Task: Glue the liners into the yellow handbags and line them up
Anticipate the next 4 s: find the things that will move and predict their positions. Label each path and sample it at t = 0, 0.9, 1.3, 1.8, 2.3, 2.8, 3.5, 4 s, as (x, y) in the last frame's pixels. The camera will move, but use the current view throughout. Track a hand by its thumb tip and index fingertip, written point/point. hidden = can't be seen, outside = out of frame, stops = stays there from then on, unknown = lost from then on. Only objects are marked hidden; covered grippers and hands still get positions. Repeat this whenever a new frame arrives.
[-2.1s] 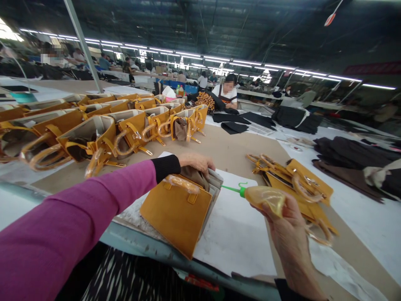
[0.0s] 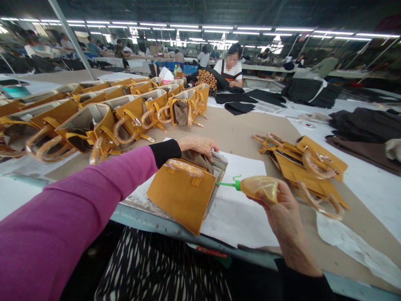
yellow handbag with brown liner: (187, 188) (186, 190) (184, 168) (167, 173) (163, 178) (160, 183) (156, 188) (158, 190)
glue squeeze bottle with green nozzle: (258, 188) (243, 214) (251, 200) (230, 179) (224, 173) (223, 179) (223, 188) (221, 194)
left hand: (210, 162)/(216, 159) (209, 163)/(212, 164) (203, 141)/(206, 147) (184, 154)/(186, 155) (185, 162)/(188, 155) (183, 166)/(186, 157) (182, 172)/(185, 164) (181, 172)/(183, 165)
right hand: (258, 189)/(264, 181) (241, 219)/(247, 204) (255, 204)/(258, 193) (231, 182)/(238, 175) (221, 173)/(228, 167) (223, 180)/(229, 174) (223, 188)/(227, 183) (222, 194)/(225, 187)

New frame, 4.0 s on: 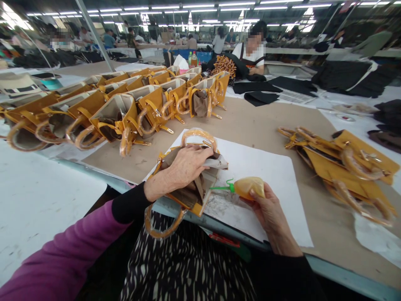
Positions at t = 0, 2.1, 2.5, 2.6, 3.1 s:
glue squeeze bottle with green nozzle: (248, 188) hidden hidden (253, 209) (254, 211)

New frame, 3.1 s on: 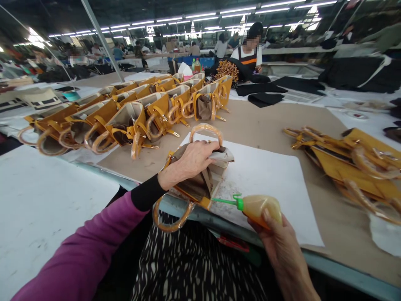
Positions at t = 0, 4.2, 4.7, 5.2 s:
yellow handbag with brown liner: (195, 174) hidden hidden (257, 184)
glue squeeze bottle with green nozzle: (260, 210) hidden hidden outside

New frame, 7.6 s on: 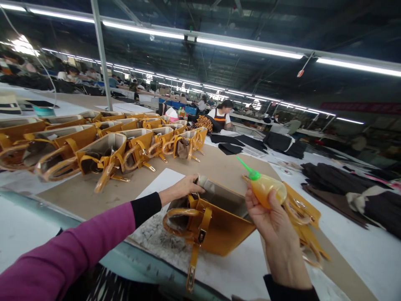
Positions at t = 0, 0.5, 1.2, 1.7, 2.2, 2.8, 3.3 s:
yellow handbag with brown liner: (215, 219) (176, 218) (155, 260) (152, 268) (152, 270) (154, 270) (154, 258)
glue squeeze bottle with green nozzle: (267, 189) (276, 220) (256, 220) (253, 220) (257, 226) (261, 227) (254, 236)
left hand: (205, 192)/(204, 188) (211, 176)/(209, 170) (214, 189)/(208, 187) (216, 196)/(208, 192) (212, 204)/(207, 196) (183, 228)/(189, 215) (188, 228)/(192, 214)
right hand: (270, 187)/(267, 181) (280, 222)/(276, 209) (255, 223)/(260, 213) (252, 223)/(260, 213) (254, 229)/(262, 217) (257, 232)/(265, 219) (252, 239)/(257, 228)

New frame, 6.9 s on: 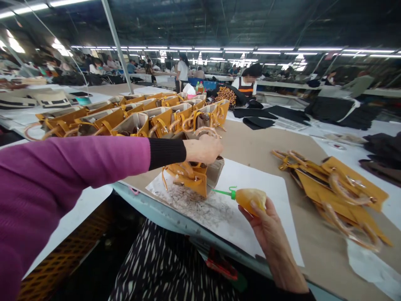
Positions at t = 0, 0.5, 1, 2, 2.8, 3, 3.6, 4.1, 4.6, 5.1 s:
yellow handbag with brown liner: (195, 171) (196, 170) (194, 169) (196, 168) (198, 168) (198, 168) (195, 167) (184, 177) (181, 185) (181, 188)
glue squeeze bottle with green nozzle: (250, 200) (240, 196) (241, 195) (243, 193) (242, 191) (242, 190) (240, 196) (239, 202) (240, 202) (240, 205)
left hand: (210, 157)/(213, 156) (208, 166)/(209, 157) (208, 165)/(207, 158) (210, 163)/(209, 156) (211, 157)/(213, 154) unknown

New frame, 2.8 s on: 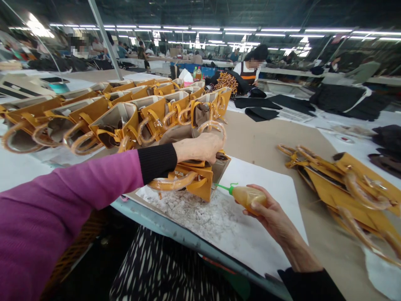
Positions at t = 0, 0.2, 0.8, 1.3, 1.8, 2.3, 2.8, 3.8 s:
yellow handbag with brown liner: (197, 171) (196, 171) (193, 171) (179, 185) (176, 194) (175, 200) stops
glue squeeze bottle with green nozzle: (249, 198) (249, 197) (246, 204) (245, 211) (247, 212) (247, 217) (246, 219) (245, 232)
right hand: (252, 202)/(250, 187) (252, 203)/(250, 187) (250, 213)/(244, 196) (249, 218)/(244, 200) (251, 220)/(244, 202) (253, 224)/(245, 206) (251, 225)/(244, 207) (253, 241)/(242, 217)

